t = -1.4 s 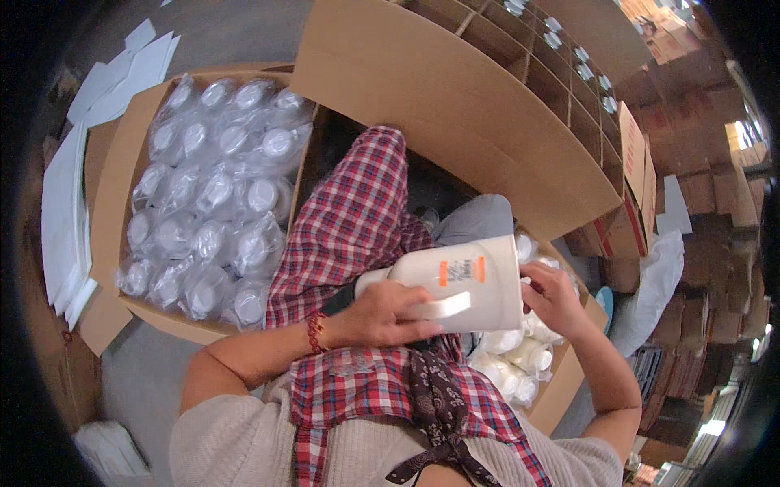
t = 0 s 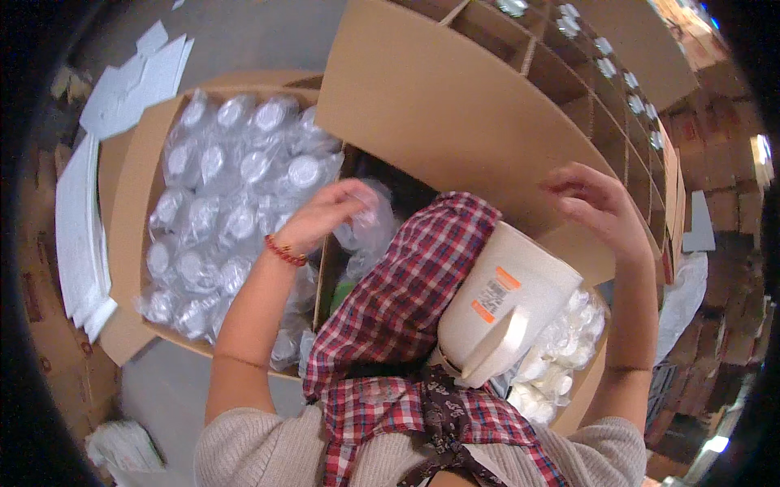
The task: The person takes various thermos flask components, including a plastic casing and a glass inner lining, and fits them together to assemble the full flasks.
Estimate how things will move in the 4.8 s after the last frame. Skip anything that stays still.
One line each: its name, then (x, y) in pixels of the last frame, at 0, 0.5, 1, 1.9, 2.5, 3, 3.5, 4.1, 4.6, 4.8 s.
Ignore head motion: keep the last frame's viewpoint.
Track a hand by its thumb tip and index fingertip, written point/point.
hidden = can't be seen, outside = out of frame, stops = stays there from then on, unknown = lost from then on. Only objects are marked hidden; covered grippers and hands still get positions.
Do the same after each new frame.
cream thermos flask with handle: (502, 304) (502, 304) (502, 304) (481, 324) (486, 278) (542, 258) (336, 318) (275, 330) (287, 339) (287, 339)
clear plastic bag: (366, 222) (513, 162) (533, 160) (485, 324) (485, 283) (549, 263) (340, 308) (271, 322) (285, 332) (285, 332)
grey thermos casing in plastic wrap: (288, 346) (288, 346) (288, 346) (288, 346) (288, 346) (280, 346) (270, 346) (121, 367) (116, 338) (128, 318)
grey threaded base cap with black center: hidden hidden hidden hidden hidden hidden hidden (183, 293) (213, 244) (282, 221)
left hand: (367, 215)/(375, 210) (462, 153)/(462, 136) (446, 237)/(464, 225) (443, 423)/(443, 417) (273, 328)/(269, 327) (296, 308)/(293, 311) (286, 351)/(281, 344) (144, 395)/(137, 381) (163, 368)/(162, 344) (185, 325)/(206, 288)
right hand: (557, 208)/(551, 176) (576, 153)/(576, 125) (559, 261)/(561, 258) (510, 366)/(495, 349) (524, 336)/(523, 329) (602, 280)/(611, 277) (391, 298)/(391, 287) (295, 325)/(286, 313) (279, 323)/(269, 298) (274, 344)/(222, 196)

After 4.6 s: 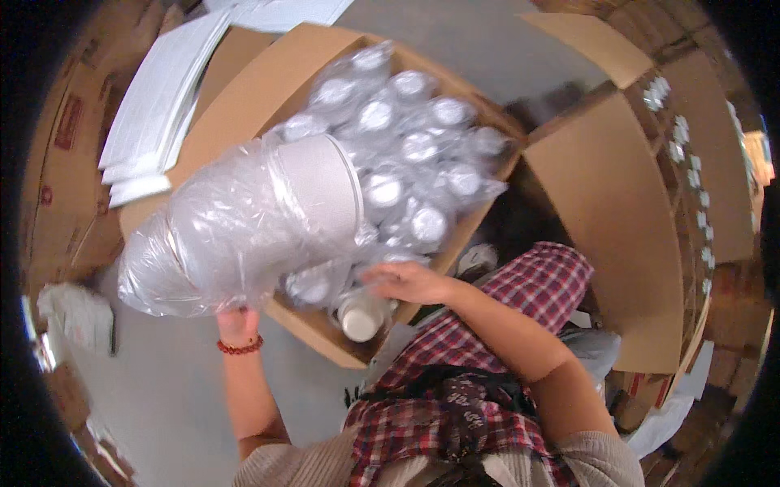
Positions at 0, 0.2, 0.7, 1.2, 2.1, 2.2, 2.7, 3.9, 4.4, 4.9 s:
grey thermos casing in plastic wrap: (244, 229) (386, 216) (653, 351) (656, 390) (686, 363) (687, 353) (687, 358) (657, 364) (650, 366) (650, 366)
grey threaded base cap with black center: (351, 192) (454, 214) (644, 297) (660, 371) (636, 337) (639, 342) (644, 345) (643, 339) (656, 342) (656, 342)
left hand: (213, 284)/(222, 257) (287, 255)/(334, 232) (488, 252)/(505, 225) (522, 362)/(527, 344) (617, 342)/(624, 329) (622, 361)/(631, 346) (639, 367)/(647, 322) (627, 408)/(655, 383) (684, 370)/(679, 355) (672, 267)/(646, 273)
right hand: (385, 303)/(377, 273) (472, 327)/(511, 176) (666, 326)/(633, 274) (661, 378)/(673, 315) (636, 365)/(637, 352) (647, 358)/(649, 334) (656, 340)/(644, 313) (651, 292)/(627, 286) (677, 307)/(662, 282) (635, 377)/(665, 332)

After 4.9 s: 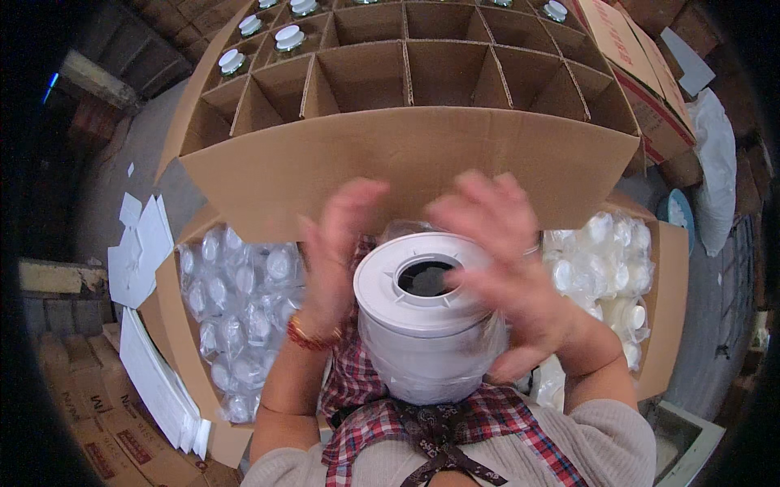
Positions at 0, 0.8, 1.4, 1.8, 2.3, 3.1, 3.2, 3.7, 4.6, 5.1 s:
grey thermos casing in plastic wrap: (430, 338) (435, 340) (436, 318) stops
grey threaded base cap with black center: (427, 280) (440, 278) (420, 215) (348, 136) (310, 146) (300, 113) (299, 129) (310, 139) (266, 136) (210, 151)
left hand: (284, 232)/(371, 194) (383, 254)/(391, 209) (388, 257)/(394, 196) (305, 207)/(295, 140) (286, 189)/(280, 155) (324, 171)/(302, 157) (317, 175)/(300, 159) (301, 183)/(305, 172) (292, 191)/(287, 182) (247, 192)/(224, 186)
right hand: (459, 338)/(428, 253) (483, 247)/(438, 206) (453, 182)/(425, 165) (415, 3)/(361, 23) (382, 187)/(312, 107) (350, 135)/(333, 73) (367, 163)/(311, 82) (370, 183)/(322, 95) (325, 171)/(278, 75) (204, 137)/(252, 136)

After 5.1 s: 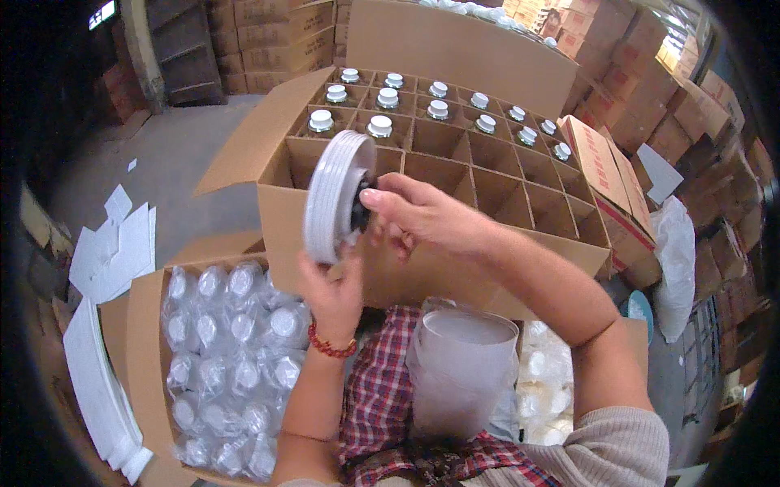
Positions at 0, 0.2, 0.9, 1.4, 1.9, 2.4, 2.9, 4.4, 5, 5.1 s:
grey thermos casing in plastic wrap: (461, 371) (461, 371) (461, 371) (462, 383) (460, 387) (456, 399) (467, 399) (464, 403) (472, 407) (467, 402)
grey threaded base cap with black center: (340, 197) (258, 221) (310, 198) (374, 233) (386, 293) (382, 297) (388, 307) (398, 325) (403, 322) (406, 326)
silvered glass inner liner: (380, 129) (380, 131) (397, 97) (486, 266) (473, 327) (461, 355) (482, 348) (482, 359) (494, 374) (484, 362)
left hand: (344, 245)/(318, 231) (286, 240)/(289, 220) (355, 203)/(379, 176) (417, 253)/(445, 237) (419, 301)/(437, 280) (407, 303)/(443, 287) (413, 298)/(445, 284) (430, 307)/(453, 309) (428, 312)/(455, 310) (433, 314)/(459, 310)
right hand: (368, 187)/(367, 201) (383, 128)/(393, 108) (416, 106)/(430, 51) (523, 315)/(526, 280) (509, 352)/(470, 300) (477, 366)/(488, 333) (514, 354)/(483, 330) (504, 358)/(487, 347) (495, 344)/(487, 329) (508, 355)/(492, 332)

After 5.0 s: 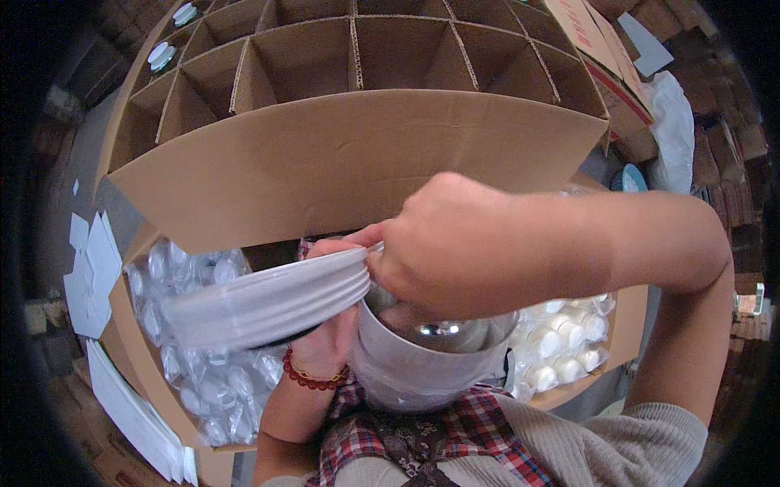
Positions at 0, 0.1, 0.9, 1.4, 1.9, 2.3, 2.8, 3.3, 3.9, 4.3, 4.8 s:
grey thermos casing in plastic wrap: (429, 353) (420, 348) (426, 347) (435, 349) (415, 336) (417, 341) (415, 355) (436, 348) (423, 354) (417, 412) (437, 371)
grey threaded base cap with black center: (266, 300) (268, 308) (271, 310) (290, 306) (381, 237) (424, 263) (430, 289) (478, 298) (469, 313) (477, 416) (503, 351)
silvered glass inner liner: (439, 326) (420, 312) (426, 322) (435, 323) (414, 288) hidden hidden hidden hidden hidden hidden
left hand: (298, 275)/(352, 250) (301, 279)/(356, 250) (308, 285)/(361, 256) (326, 278)/(373, 262) (321, 234)/(346, 213) (355, 239)/(374, 215) (359, 271)/(377, 239) (435, 365)/(411, 353) (422, 378)/(406, 367) (384, 401)/(384, 386) (424, 391)/(416, 376)
right hand: (425, 295)/(411, 268) (446, 313)/(419, 274) (466, 320)/(408, 290) (455, 327)/(446, 301) (480, 264)/(358, 181) (457, 331)/(362, 226) (459, 355)/(385, 276) (476, 333)/(453, 272) (460, 338)/(449, 265) (507, 454)/(452, 459) (504, 398)/(485, 298)

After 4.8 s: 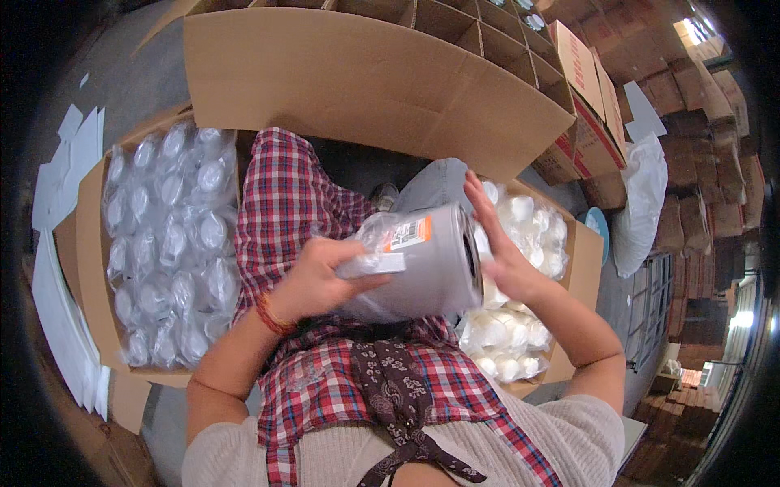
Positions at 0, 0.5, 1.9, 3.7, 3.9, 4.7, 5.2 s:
grey thermos casing in plastic wrap: (402, 265) (389, 257) (389, 296) (391, 289) (397, 286) (397, 282) (379, 279)
grey threaded base cap with black center: (468, 256) (444, 220) (445, 311) (456, 299) (462, 290) hidden hidden
left hand: (384, 285)/(379, 270) (382, 267)/(366, 258) (357, 277)/(339, 268) (371, 293)/(360, 277) (377, 303)/(365, 282) (469, 255)/(459, 243) (510, 231)/(484, 226)
right hand: (469, 286)/(461, 195) (444, 248)/(434, 192) (464, 313)/(454, 295) (464, 316)/(462, 291) (463, 305)/(469, 278) (474, 293)/(466, 240) (406, 315)/(400, 287)

